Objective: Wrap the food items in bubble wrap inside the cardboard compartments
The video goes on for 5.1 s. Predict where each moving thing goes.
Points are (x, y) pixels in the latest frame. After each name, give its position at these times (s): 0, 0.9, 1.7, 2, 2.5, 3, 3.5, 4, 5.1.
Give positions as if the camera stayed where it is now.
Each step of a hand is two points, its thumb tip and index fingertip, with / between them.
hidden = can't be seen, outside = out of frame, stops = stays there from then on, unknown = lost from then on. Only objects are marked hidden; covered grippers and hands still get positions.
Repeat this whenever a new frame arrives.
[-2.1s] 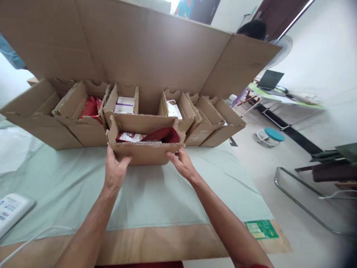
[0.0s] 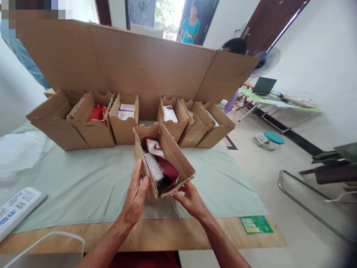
cardboard box with maroon packet: (162, 162) (153, 135) (148, 112) stops
cardboard box with white-purple cartons: (125, 119) (125, 119) (125, 119) (124, 120) (145, 161) (136, 149) (130, 141) stops
bubble wrap sheet: hidden hidden hidden hidden hidden hidden hidden (0, 154) (142, 189)
right hand: (169, 191)/(170, 183) (154, 152)/(162, 145) (136, 134)/(136, 127) (125, 129)/(125, 129) (188, 173)/(188, 157) (160, 161)/(158, 155) (125, 176)/(123, 181) (23, 155)/(23, 160) (162, 190)/(160, 188)

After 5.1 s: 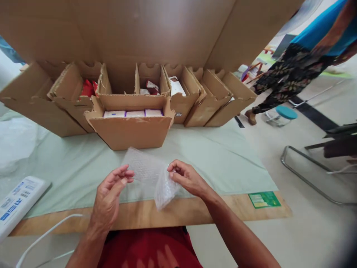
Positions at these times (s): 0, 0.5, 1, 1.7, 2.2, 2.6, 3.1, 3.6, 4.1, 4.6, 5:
bubble wrap sheet: (150, 175) (145, 181) (136, 175) (140, 178) (137, 177) (137, 177) (137, 177) (142, 176) (144, 176) (143, 176) (153, 191)
left hand: (126, 176)/(126, 169) (150, 182)/(148, 190) (141, 196)/(143, 198) (132, 189)/(131, 175) (138, 174)/(134, 160) (141, 183)/(138, 166) (134, 203)/(132, 179) (110, 195)/(114, 189) (116, 180)/(117, 180) (115, 180)/(113, 172) (122, 172)/(126, 164)
right hand: (171, 174)/(169, 172) (160, 183)/(161, 183) (155, 153)/(158, 153) (154, 184)/(149, 171) (148, 174)/(147, 159) (150, 180)/(149, 164) (179, 189)/(164, 183) (175, 184)/(169, 179) (172, 176)/(172, 163) (168, 170)/(166, 167) (177, 200)/(172, 178)

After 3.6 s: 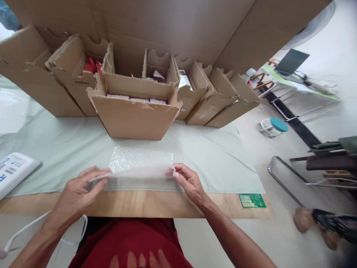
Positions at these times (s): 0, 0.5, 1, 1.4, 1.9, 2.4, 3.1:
bubble wrap sheet: (141, 165) (142, 166) (141, 166) (150, 182) (148, 169) (146, 150) (140, 100)
left hand: (106, 180)/(110, 175) (114, 166)/(114, 167) (112, 166)/(110, 158) (120, 159)/(124, 152) (121, 164)/(118, 164) (104, 151)/(109, 153) (113, 95)/(107, 100)
right hand: (174, 175)/(168, 170) (170, 169)/(171, 157) (166, 162)/(165, 160) (173, 192)/(169, 171) (175, 164)/(177, 166) (184, 155)/(188, 137) (172, 104)/(165, 109)

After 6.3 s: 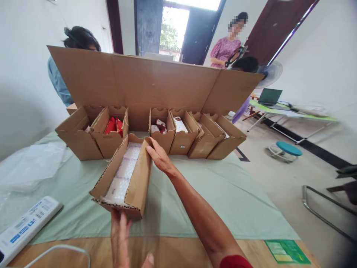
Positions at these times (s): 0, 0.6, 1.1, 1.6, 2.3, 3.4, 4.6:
cardboard box with white-purple cartons: (126, 177) (134, 164) (135, 167) (136, 145) (137, 124) stops
cardboard box with red snack bags: (110, 131) (110, 131) (110, 131) (110, 131) (110, 131) (124, 172) (154, 154)
bubble wrap sheet: (124, 175) (128, 161) (130, 162) (134, 142) (138, 122) stops
left hand: (157, 242)/(119, 206) (168, 224)/(144, 193) (135, 193)/(123, 181) unknown
right hand: (146, 146)/(146, 137) (141, 156)/(137, 154) (138, 169)/(146, 149) (154, 158)/(152, 151) (149, 170)/(147, 164) (159, 176)/(153, 174) (173, 168)/(172, 165)

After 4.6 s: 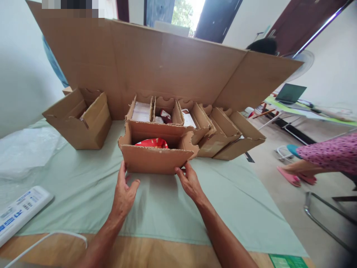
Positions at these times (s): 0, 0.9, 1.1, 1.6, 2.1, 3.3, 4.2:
bubble wrap sheet: hidden (18, 149) (18, 149) (9, 153) hidden (155, 220) (157, 212)
left hand: (138, 177)/(124, 159) (137, 221)/(142, 194) (137, 220)/(143, 197) (134, 216)/(137, 193) unknown
right hand: (176, 167)/(175, 163) (62, 168)/(52, 170) (67, 170)/(50, 165) (51, 169)/(34, 162) (173, 214)/(169, 219) (189, 244)/(186, 233) (184, 220)/(186, 201)

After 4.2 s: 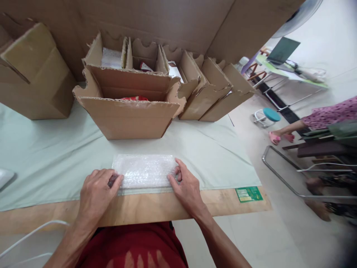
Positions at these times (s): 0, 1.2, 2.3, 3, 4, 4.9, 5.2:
bubble wrap sheet: (145, 171) (135, 172) (130, 177) (131, 174) (131, 174) (149, 187) (149, 177)
left hand: (119, 174)/(116, 177) (108, 160)/(106, 151) (120, 207)/(130, 198) (121, 189)/(123, 177) (123, 173)/(122, 168) (143, 191)/(141, 163) (142, 183)/(143, 152)
right hand: (172, 174)/(174, 160) (159, 172)/(154, 155) (147, 204)/(142, 195) (145, 186)/(142, 175) (137, 190)/(134, 175) (144, 208)/(139, 163) (148, 190)/(140, 171)

